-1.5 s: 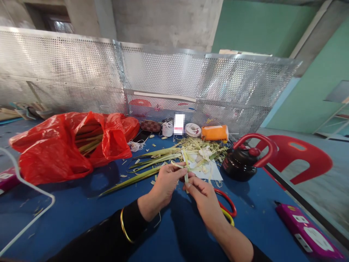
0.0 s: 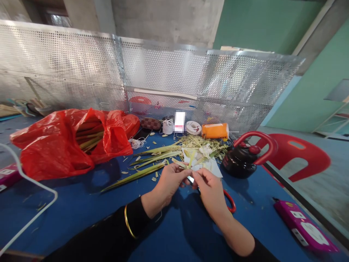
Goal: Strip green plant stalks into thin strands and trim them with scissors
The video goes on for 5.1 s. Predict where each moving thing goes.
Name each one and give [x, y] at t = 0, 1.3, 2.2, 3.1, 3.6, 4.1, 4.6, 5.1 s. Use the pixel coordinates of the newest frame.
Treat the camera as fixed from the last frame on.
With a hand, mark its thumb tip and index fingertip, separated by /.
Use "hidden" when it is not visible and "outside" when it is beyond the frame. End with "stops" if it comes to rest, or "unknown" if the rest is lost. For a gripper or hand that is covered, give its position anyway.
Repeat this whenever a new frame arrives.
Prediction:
folded pale green leaf strip piece: [189, 171] [194, 179] [194, 183] [195, 184] [196, 182] [192, 166] [191, 167] [192, 172]
left hand: [194, 171]/[191, 169] [201, 177]/[197, 180] [203, 183]/[196, 183] [200, 190]/[199, 199] [201, 180]/[196, 189] [196, 168]/[196, 164] [195, 168]/[192, 166] [193, 164]/[195, 171]
right hand: [193, 172]/[194, 183] [197, 170]/[201, 180] [198, 172]/[203, 182] [195, 174]/[196, 180] [199, 170]/[196, 172] [188, 175]/[185, 182] [188, 176]/[188, 188] [207, 165]/[206, 168]

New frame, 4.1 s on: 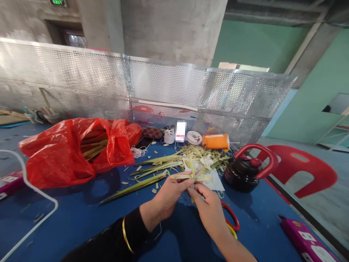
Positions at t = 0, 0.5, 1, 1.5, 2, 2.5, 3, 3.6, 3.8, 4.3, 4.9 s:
folded pale green leaf strip piece: [194, 178] [193, 179] [194, 184] [197, 190] [195, 189] [192, 186] [191, 186] [197, 193] [196, 193] [196, 197] [196, 190]
left hand: [198, 181]/[197, 176] [197, 180]/[194, 178] [195, 176]/[197, 183] [203, 195]/[198, 198] [199, 181]/[199, 192] [199, 188]/[195, 188] [196, 188]/[192, 187] [201, 195]/[201, 200] [201, 196]/[200, 201] [203, 201]/[198, 212] [200, 184]/[202, 194]
right hand: [190, 187]/[187, 195] [190, 189]/[190, 202] [209, 177]/[208, 181] [200, 181]/[202, 191] [204, 177]/[202, 186] [196, 190]/[200, 200] [196, 190]/[199, 201] [200, 182]/[204, 193] [201, 182]/[201, 184] [197, 187]/[200, 196] [211, 175]/[209, 169]

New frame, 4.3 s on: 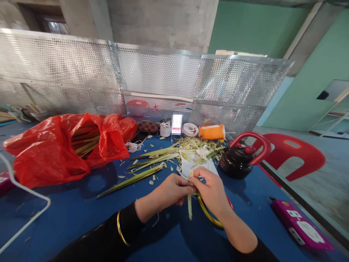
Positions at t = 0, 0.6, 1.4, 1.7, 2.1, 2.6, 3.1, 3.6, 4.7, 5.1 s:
folded pale green leaf strip piece: [191, 186] [190, 180] [190, 179] [184, 168] [188, 170] [186, 172] [184, 168] [184, 172] [192, 184] [193, 187]
left hand: [198, 189]/[193, 200] [194, 174]/[196, 183] [195, 175]/[196, 180] [189, 168]/[191, 164] [192, 174]/[191, 167] [191, 172]/[189, 166] [183, 160]/[190, 169] [188, 166]/[187, 165] [198, 185]/[195, 189] [198, 186]/[193, 194]
right hand: [191, 176]/[195, 185] [205, 164]/[203, 159] [200, 169]/[200, 174] [189, 180]/[188, 185] [186, 180]/[183, 186] [188, 182]/[187, 193] [186, 177]/[184, 188] [183, 182]/[183, 193] [194, 171]/[197, 181] [196, 170]/[196, 167]

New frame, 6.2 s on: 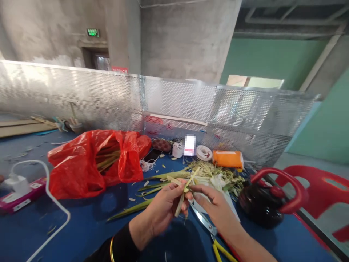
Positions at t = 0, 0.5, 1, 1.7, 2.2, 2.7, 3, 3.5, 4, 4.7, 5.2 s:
folded pale green leaf strip piece: [187, 189] [187, 198] [188, 198] [190, 198] [188, 198] [191, 197] [192, 201] [192, 202] [191, 215] [186, 195] [196, 220]
left hand: [187, 184]/[187, 187] [187, 189]/[192, 195] [188, 193]/[187, 196] [190, 198]/[190, 201] [188, 194]/[190, 198] [192, 193]/[194, 203] [197, 202]/[192, 206] [195, 199]/[193, 211] [202, 221]/[195, 233] [189, 188]/[189, 197] [201, 213]/[199, 229]
right hand: [193, 192]/[187, 191] [190, 198]/[189, 203] [191, 200]/[194, 207] [189, 202]/[193, 207] [188, 200]/[189, 204] [195, 189]/[193, 196] [195, 192]/[196, 201] [196, 189]/[194, 193] [190, 201]/[190, 208] [191, 201]/[198, 215] [192, 201]/[192, 208]

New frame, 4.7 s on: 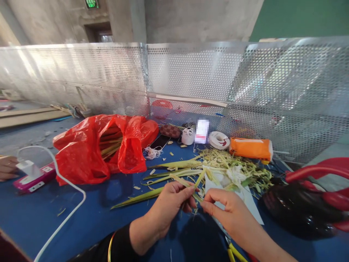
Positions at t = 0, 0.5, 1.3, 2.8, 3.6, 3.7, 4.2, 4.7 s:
folded pale green leaf strip piece: [195, 191] [207, 222] [196, 195] [196, 189] [201, 196] [202, 196] [196, 190] [199, 192]
left hand: [199, 185]/[198, 193] [213, 215]/[210, 231] [199, 193]/[204, 199] [198, 188]/[198, 194] [205, 195]/[199, 196] [205, 195]/[200, 197] [195, 186]/[190, 186] [201, 193]/[196, 192]
right hand: [201, 200]/[210, 216] [202, 199]/[202, 208] [208, 213]/[196, 204] [210, 190]/[205, 184] [205, 191]/[208, 200] [204, 191]/[208, 200] [206, 194]/[204, 191] [206, 187]/[206, 194]

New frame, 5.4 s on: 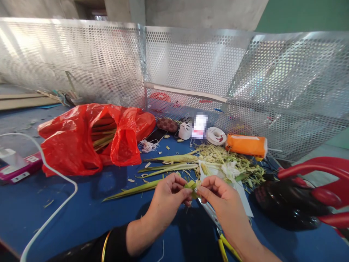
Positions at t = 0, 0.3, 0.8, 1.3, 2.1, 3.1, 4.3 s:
folded pale green leaf strip piece: [193, 188] [192, 189] [193, 191] [192, 191] [195, 194] [202, 211] [201, 211]
left hand: [196, 189]/[185, 187] [194, 188]/[185, 187] [194, 193]/[187, 190] [194, 192]/[186, 190] [196, 198]/[191, 194] [205, 215]/[198, 208] [207, 214]/[197, 225]
right hand: [198, 186]/[201, 191] [196, 188]/[199, 194] [197, 195]/[198, 198] [196, 193]/[196, 194] [197, 189]/[197, 186] [197, 185]/[199, 194] [193, 192]/[195, 196]

